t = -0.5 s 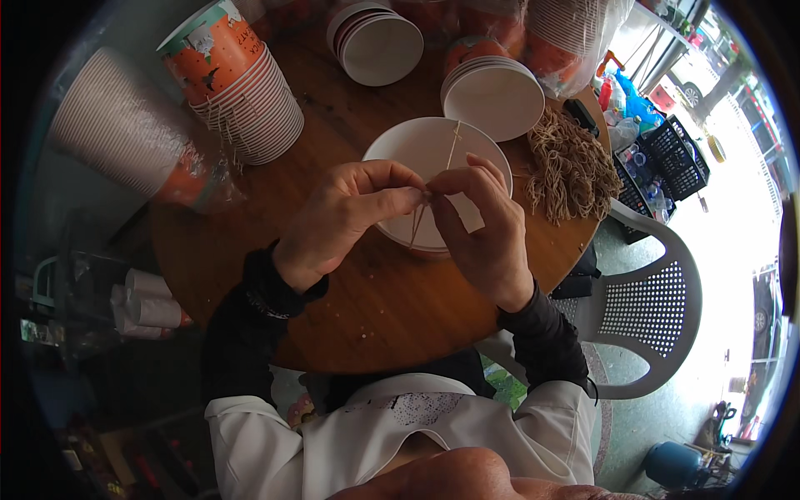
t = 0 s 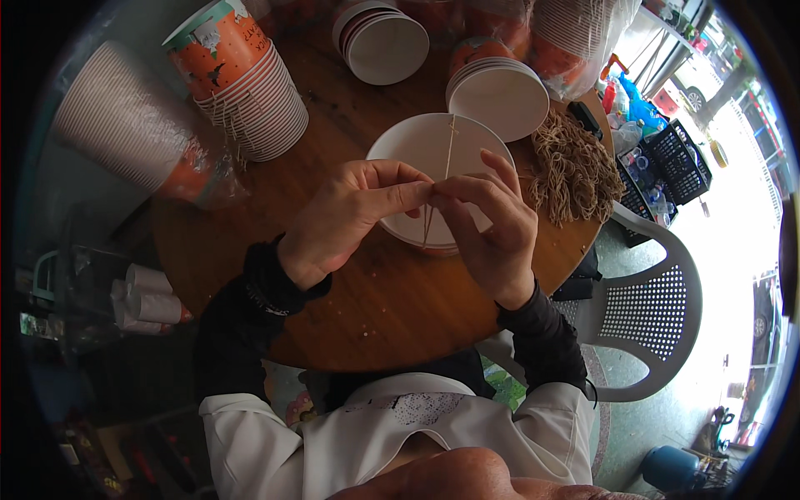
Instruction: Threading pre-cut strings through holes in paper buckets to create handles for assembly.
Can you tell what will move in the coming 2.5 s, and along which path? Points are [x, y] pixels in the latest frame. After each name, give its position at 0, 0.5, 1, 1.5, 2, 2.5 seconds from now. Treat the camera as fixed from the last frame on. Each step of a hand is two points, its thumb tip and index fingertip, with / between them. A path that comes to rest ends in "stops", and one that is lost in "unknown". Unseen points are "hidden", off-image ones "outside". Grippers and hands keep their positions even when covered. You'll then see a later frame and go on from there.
white-lined paper bucket: [441, 180] [433, 179] [431, 179] [434, 180] [441, 202] [442, 168]
tan handle string: [434, 197] [439, 197] [437, 204] [431, 197] [439, 191] [478, 185]
left hand: [422, 185]/[433, 185] [426, 206]/[428, 200] [412, 230]/[412, 226] [427, 202]/[429, 185] [427, 213]/[418, 208] [421, 239]/[420, 236]
right hand: [440, 202]/[444, 188] [458, 191]/[454, 182] [448, 191]/[450, 185] [447, 188]/[450, 179] [471, 180]/[469, 170] [524, 151]/[525, 142]

